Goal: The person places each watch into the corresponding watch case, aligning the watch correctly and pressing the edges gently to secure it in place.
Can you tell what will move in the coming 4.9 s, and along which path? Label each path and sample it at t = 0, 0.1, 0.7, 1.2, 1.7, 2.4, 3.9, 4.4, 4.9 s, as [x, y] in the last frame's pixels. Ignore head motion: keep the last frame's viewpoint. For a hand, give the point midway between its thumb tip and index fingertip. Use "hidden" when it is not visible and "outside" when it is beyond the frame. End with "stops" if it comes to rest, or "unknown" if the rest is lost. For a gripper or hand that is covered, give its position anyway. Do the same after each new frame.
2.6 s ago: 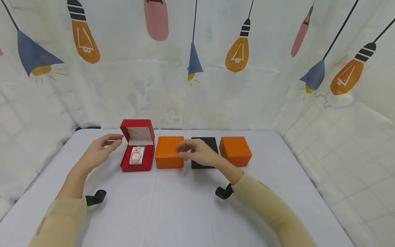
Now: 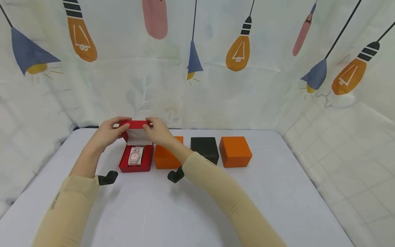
left hand: [121, 121] [121, 122] [121, 124] [120, 126] [119, 131] [119, 135] [119, 139] stops
right hand: [136, 122] [136, 123] [135, 126] [134, 128] [133, 131] [131, 135] [129, 140] stops

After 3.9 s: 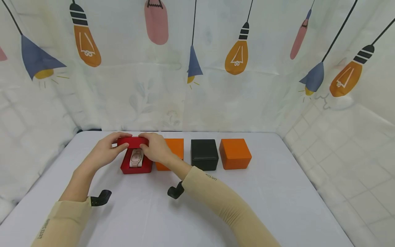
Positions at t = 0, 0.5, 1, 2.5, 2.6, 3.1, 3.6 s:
left hand: [121, 140] [121, 141] [122, 143] [122, 147] [122, 147] [122, 149] [122, 152]
right hand: [131, 141] [131, 142] [131, 143] [132, 147] [131, 147] [131, 149] [133, 155]

